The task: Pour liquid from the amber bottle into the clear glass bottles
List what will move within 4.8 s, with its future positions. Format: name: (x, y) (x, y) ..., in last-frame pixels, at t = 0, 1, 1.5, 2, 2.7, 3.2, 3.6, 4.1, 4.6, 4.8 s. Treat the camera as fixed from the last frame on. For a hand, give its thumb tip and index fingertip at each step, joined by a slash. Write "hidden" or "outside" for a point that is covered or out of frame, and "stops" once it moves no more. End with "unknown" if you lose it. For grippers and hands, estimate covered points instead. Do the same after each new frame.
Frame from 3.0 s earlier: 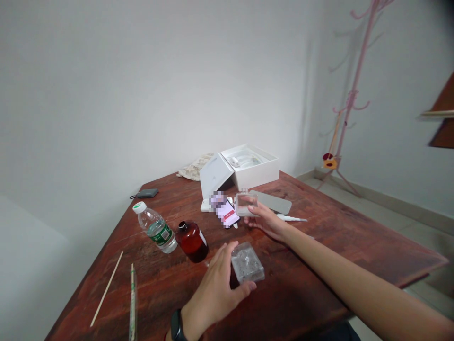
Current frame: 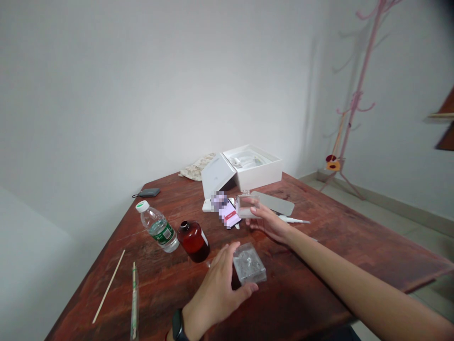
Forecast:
square clear glass bottle: (248, 207) (247, 206) (247, 207) (247, 208) (246, 208) (247, 208) (245, 211) (244, 215) stops
right hand: (247, 210)/(243, 201) (248, 210)/(242, 202) (248, 211)/(242, 203) (247, 211)/(242, 203) (247, 211)/(241, 203) (247, 210)/(242, 204) (245, 221)/(239, 205) (245, 227)/(239, 211) stops

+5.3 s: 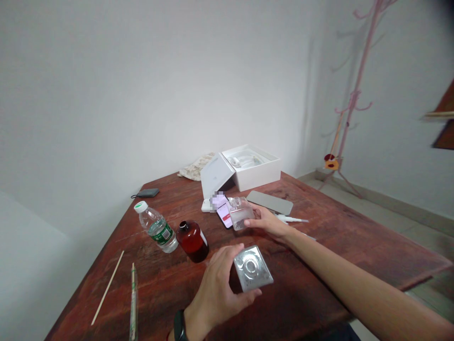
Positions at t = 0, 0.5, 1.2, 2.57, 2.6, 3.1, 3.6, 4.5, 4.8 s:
square clear glass bottle: (253, 269) (234, 259) (234, 272) (236, 258) (235, 258) (236, 259) (244, 230) (243, 215) (242, 216)
square clear glass bottle: (242, 215) (242, 211) (234, 230) hidden hidden hidden (201, 266) stops
left hand: (257, 296)/(243, 247) (224, 256)/(224, 237) (228, 283)/(224, 240) (245, 282)/(221, 241) (243, 280)/(220, 241) (252, 290)/(222, 243) (235, 274)/(220, 241) (243, 287)/(250, 301) (236, 292)/(249, 285)
right hand: (242, 226)/(235, 206) (244, 215)/(238, 204) (243, 249)/(234, 226) (267, 260)/(235, 228) (267, 260)/(235, 228) (264, 299)/(229, 241) (258, 239)/(243, 221) (251, 222)/(246, 209) (251, 222)/(245, 209)

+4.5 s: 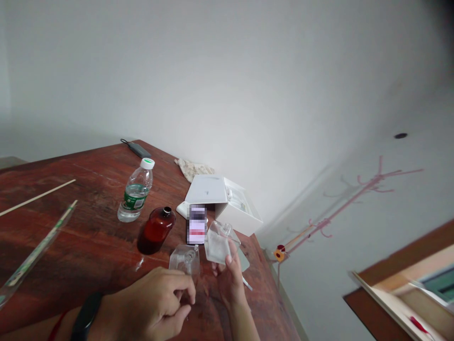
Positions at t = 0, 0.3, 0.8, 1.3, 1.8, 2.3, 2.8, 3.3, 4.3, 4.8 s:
left hand: (182, 308)/(179, 327) (173, 309)/(190, 311) (184, 305)/(171, 334) (186, 319)/(178, 333) (187, 321)/(176, 330) (184, 324)/(176, 328) (184, 320)/(181, 328) (181, 312)/(185, 322) (175, 313)/(163, 332) (179, 282)/(196, 291)

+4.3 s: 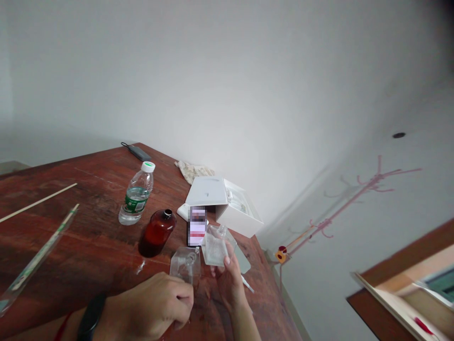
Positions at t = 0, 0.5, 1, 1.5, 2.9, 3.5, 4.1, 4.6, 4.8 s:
amber bottle: (159, 230) (159, 230) (159, 230) (163, 220) (173, 219) (186, 229) (181, 230) stops
square clear glass bottle: (216, 245) (215, 245) (220, 243) (221, 236) (194, 221) (205, 222) (206, 224) stops
left hand: (176, 315)/(165, 335) (180, 284)/(197, 293) (175, 226)/(163, 201) (173, 230)/(159, 209) (175, 236)/(170, 209) (184, 246)/(178, 213) (177, 242)/(175, 212) stops
right hand: (224, 256)/(219, 242) (223, 256)/(218, 242) (227, 254)/(224, 238) (231, 244)/(227, 233) (197, 229)/(200, 213) (210, 229)/(208, 211) (208, 232)/(209, 212) stops

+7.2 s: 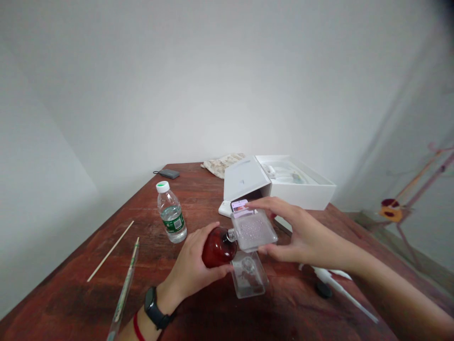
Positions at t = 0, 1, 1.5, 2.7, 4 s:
amber bottle: (218, 247) (218, 253) (220, 257) (224, 264) (228, 271)
square clear glass bottle: (253, 230) (254, 233) (257, 234) (263, 245) (263, 254)
left hand: (233, 269)/(219, 224) (234, 273)/(221, 229) (237, 280)/(223, 232) (243, 299)/(227, 239) (245, 309)/(235, 248)
right hand: (259, 248)/(244, 209) (260, 248)/(254, 211) (263, 251)/(253, 209) (270, 260)/(258, 210) (273, 280)/(256, 216)

